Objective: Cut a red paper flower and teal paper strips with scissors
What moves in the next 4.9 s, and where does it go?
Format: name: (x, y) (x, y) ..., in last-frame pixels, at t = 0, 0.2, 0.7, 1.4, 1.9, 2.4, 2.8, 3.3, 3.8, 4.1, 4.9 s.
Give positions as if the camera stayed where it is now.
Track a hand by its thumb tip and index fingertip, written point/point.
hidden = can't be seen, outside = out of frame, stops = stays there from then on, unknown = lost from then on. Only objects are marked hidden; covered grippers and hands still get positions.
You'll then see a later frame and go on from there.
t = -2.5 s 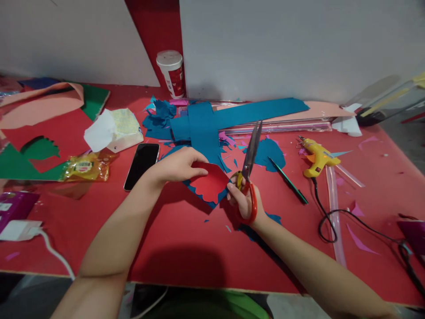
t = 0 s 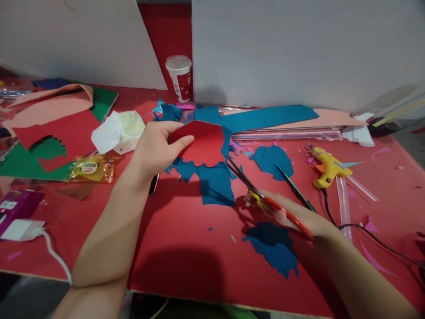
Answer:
red paper flower with teal backing sheet: (202, 144) (204, 147) (206, 146) (208, 145) (209, 145) stops
left hand: (194, 137)/(195, 132) (197, 139)/(199, 134) (198, 138)/(202, 132) stops
right hand: (277, 214)/(247, 202) (276, 207)/(253, 210) (269, 205)/(262, 214) (273, 205)/(267, 215) (273, 205)/(266, 215) (275, 206)/(266, 218) (275, 206)/(267, 218) (270, 205)/(267, 218) (272, 206)/(271, 221) (272, 205)/(272, 221) (276, 207)/(272, 223)

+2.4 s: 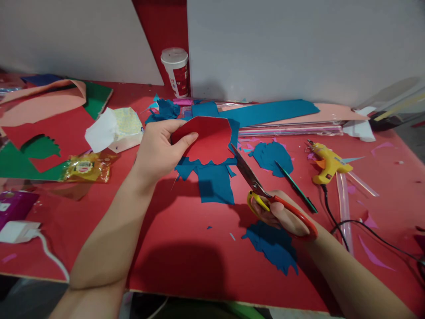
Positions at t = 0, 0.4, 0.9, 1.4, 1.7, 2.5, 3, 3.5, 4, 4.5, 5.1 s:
right hand: (274, 205)/(265, 216) (274, 204)/(266, 216) (270, 204)/(266, 216) (272, 204)/(271, 219) (271, 204)/(271, 219) (276, 206)/(271, 221) (275, 205)/(270, 220) (274, 204)/(271, 221) (271, 203)/(272, 220) (268, 203)/(274, 221) (268, 204)/(258, 216)

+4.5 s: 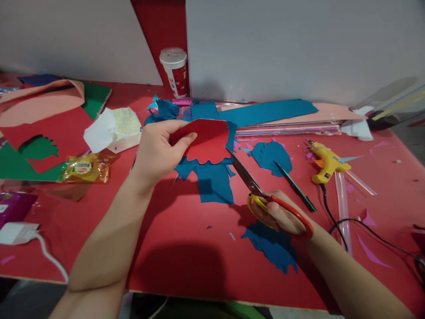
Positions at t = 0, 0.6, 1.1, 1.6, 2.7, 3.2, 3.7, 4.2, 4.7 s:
scissors with red and yellow handles: (256, 191) (254, 191) (255, 189) (255, 179) (251, 186) (252, 186) (253, 186) (257, 185) (257, 185)
red paper flower with teal backing sheet: (205, 141) (202, 137) (199, 131) (201, 131) (216, 151) (220, 154) (224, 156) (232, 157) (234, 158)
left hand: (196, 134)/(200, 127) (192, 130)/(194, 129) (188, 126)/(190, 127) (189, 126)/(189, 129) (207, 141)/(212, 139) (212, 145)/(215, 141) (215, 147)/(219, 143) (222, 149)/(225, 146) (223, 150)/(225, 146)
right hand: (267, 202)/(273, 220) (267, 203)/(258, 216) (266, 217)/(237, 199) (299, 212)/(239, 190) (294, 215)/(238, 198) (293, 212)/(238, 198) (292, 207)/(236, 199) (297, 206)/(236, 199) (303, 203)/(237, 202)

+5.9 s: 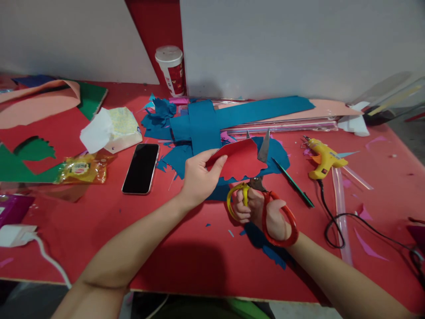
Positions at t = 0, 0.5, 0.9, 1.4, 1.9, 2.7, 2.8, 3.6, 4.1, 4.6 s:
right hand: (286, 199)/(242, 205) (285, 199)/(242, 204) (281, 196)/(240, 205) (277, 197)/(239, 204) (279, 197)/(241, 205) (271, 191)/(244, 203) stops

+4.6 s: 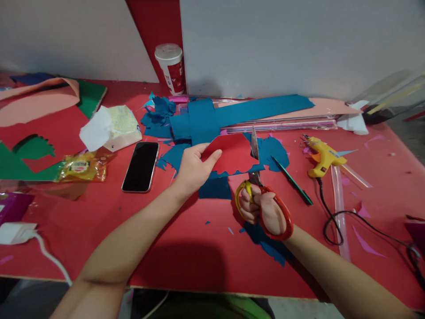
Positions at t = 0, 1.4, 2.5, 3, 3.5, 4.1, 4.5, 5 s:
scissors with red and yellow handles: (255, 179) (253, 182) (249, 183) stops
red paper flower with teal backing sheet: (231, 154) (220, 153) (213, 154) stops
left hand: (223, 150)/(225, 145) (215, 147)/(219, 143) (210, 149)/(210, 148) (210, 149)/(208, 148) (211, 149)/(210, 148) (210, 149)/(209, 147) (209, 149)/(207, 149) (206, 149)/(205, 151)
right hand: (272, 190)/(249, 202) (262, 192)/(250, 206) (265, 197)/(249, 211) (260, 199)/(246, 210) (259, 198)/(248, 213) (255, 197)/(252, 215) (257, 199)/(253, 214) (254, 197)/(256, 215)

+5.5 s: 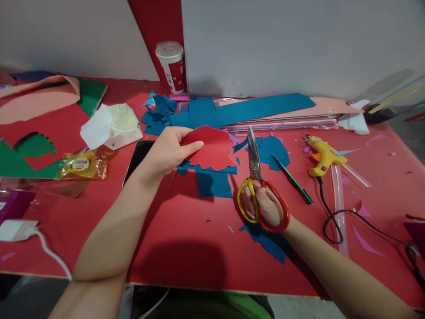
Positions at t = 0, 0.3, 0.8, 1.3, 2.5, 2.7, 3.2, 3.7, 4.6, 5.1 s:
scissors with red and yellow handles: (256, 175) (255, 173) (241, 175) (251, 160) (231, 136) (231, 137) (233, 137) (250, 161) (259, 163) (257, 163)
red paper flower with teal backing sheet: (209, 149) (205, 148) (206, 152) (212, 155) (213, 177) (214, 176) (212, 174) (212, 165) (214, 172) (213, 176)
left hand: (206, 144)/(206, 143) (202, 142)/(201, 145) (200, 145)/(196, 151) (208, 150)/(208, 149) (218, 183)/(219, 171) (214, 175)/(215, 172) (209, 169)/(209, 170) (208, 160)/(208, 161) (213, 171)/(213, 166) (215, 178)/(204, 184)
right hand: (256, 185)/(249, 199) (249, 193)/(243, 191) (262, 192)/(229, 190) (234, 177)/(235, 172) (210, 163)/(217, 152) (213, 161)/(219, 152) (220, 161)/(222, 154) (232, 169)/(233, 171) (230, 173)/(236, 170) (229, 173)/(234, 174)

